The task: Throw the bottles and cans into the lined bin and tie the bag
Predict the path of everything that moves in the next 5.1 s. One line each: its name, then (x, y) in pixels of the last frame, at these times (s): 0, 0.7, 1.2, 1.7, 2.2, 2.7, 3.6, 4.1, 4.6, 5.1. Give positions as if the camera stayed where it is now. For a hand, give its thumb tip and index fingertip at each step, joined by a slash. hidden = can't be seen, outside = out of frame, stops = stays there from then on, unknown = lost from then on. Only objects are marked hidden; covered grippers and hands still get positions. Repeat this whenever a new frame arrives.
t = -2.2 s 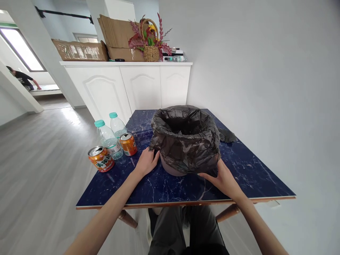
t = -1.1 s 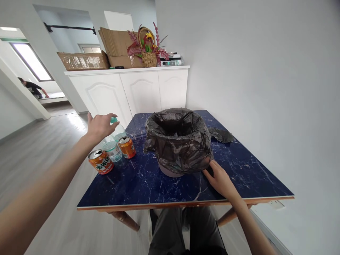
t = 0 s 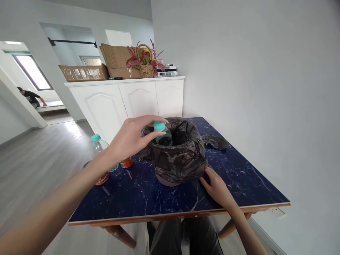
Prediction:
clear plastic bottle with teal cap: (103, 152) (103, 152) (103, 152) (102, 136) (156, 131) (175, 139) stops
orange soda can: (126, 162) (126, 162) (126, 162) (126, 162) (126, 162) (126, 162) (127, 157) (149, 116) (160, 139) (160, 139)
left hand: (165, 131)/(165, 123) (159, 132)/(161, 133) (117, 133)/(105, 120) (104, 127)/(99, 122) (155, 119)/(153, 110) (176, 131)/(184, 124) (134, 156)/(131, 144) (151, 120)/(141, 97) (134, 123)/(139, 111) (116, 158)/(103, 152)

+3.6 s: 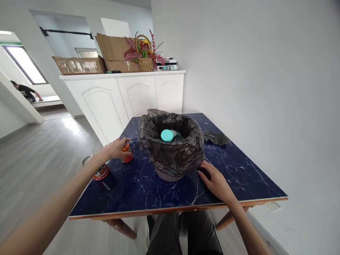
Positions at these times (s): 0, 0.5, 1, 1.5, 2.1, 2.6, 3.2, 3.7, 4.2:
orange soda can: (126, 152) (148, 110) (159, 133) stops
orange soda can with dark lettering: (97, 169) (97, 169) (97, 169) (97, 169) (108, 138) (168, 113) (171, 124) stops
black trash bag: (172, 145) (172, 145) (172, 145) (172, 145) (172, 145) (172, 145) (172, 145) (175, 146) (183, 124)
left hand: (133, 152)/(129, 140) (151, 114)/(140, 89) (132, 117)/(137, 105) (115, 153)/(101, 147) (112, 130)/(106, 131) (167, 105)/(164, 105) (142, 108)/(144, 111) (145, 123)/(145, 126) (136, 102)/(125, 106)
right hand: (200, 172)/(197, 166) (199, 172)/(197, 167) (200, 172)/(197, 167) (200, 173)/(196, 168) (199, 173)/(197, 169) (200, 172)/(196, 168) (200, 172)/(196, 168) (207, 136)/(200, 139) (221, 103)/(231, 94)

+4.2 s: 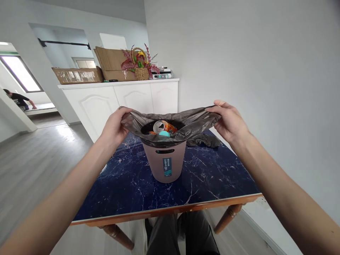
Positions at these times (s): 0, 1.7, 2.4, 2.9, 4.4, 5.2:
black trash bag: (169, 129) (168, 135) (164, 131) (163, 135) stops
right hand: (206, 110)/(215, 102) (193, 128)/(188, 126) (185, 102)/(189, 107) unknown

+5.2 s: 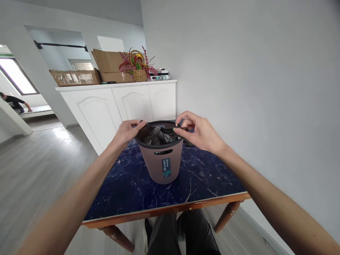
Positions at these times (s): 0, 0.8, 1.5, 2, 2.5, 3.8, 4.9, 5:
black trash bag: (161, 135) (155, 135) (213, 132) (252, 131) (229, 154) (223, 153) stops
spare black trash bag: (189, 143) (189, 143) (189, 143) (189, 143) (189, 143) hidden (189, 177) (189, 187)
left hand: (148, 121)/(144, 131) (152, 112)/(150, 121) (128, 160)/(126, 164) (130, 166)/(130, 169) (132, 167)/(131, 169) (138, 162)/(137, 164) (132, 183)/(133, 184) (134, 185)/(135, 187)
right hand: (175, 129)/(178, 127) (156, 141)/(161, 137) unknown

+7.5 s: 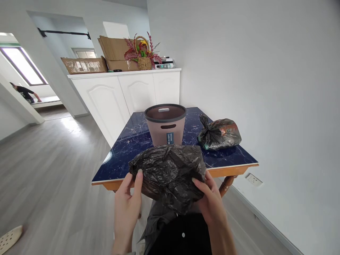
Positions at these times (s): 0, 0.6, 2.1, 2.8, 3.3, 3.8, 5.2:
spare black trash bag: (169, 176) (158, 192) (168, 174) (158, 179) (137, 161) (138, 94) (168, 106)
left hand: (143, 173)/(143, 176) (119, 174)/(123, 172) (144, 174)/(150, 180) (126, 177)/(132, 174) (70, 147)/(90, 158) unknown
right hand: (194, 177)/(195, 162) (200, 171)/(189, 164) (192, 182)/(205, 157) (178, 195)/(164, 190) (161, 170)/(157, 133) (165, 108)/(171, 42) (176, 109)/(171, 101)

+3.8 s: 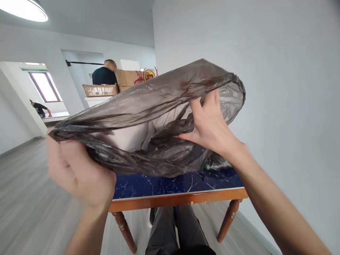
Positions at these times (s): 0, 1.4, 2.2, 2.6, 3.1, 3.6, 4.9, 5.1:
spare black trash bag: (154, 124) (174, 129) (170, 128) (171, 135) (168, 136) (168, 140) (193, 122) (198, 122)
mauve plastic waste bin: (169, 153) (169, 153) (169, 153) (169, 153) (169, 153) (169, 153) (193, 134) (198, 134)
right hand: (173, 134)/(179, 93) (181, 131)/(176, 124) (179, 128)/(176, 117) (182, 120)/(178, 125) (180, 151)/(185, 125) (190, 148)/(185, 134) (194, 125)/(194, 124) (198, 124)/(199, 121)

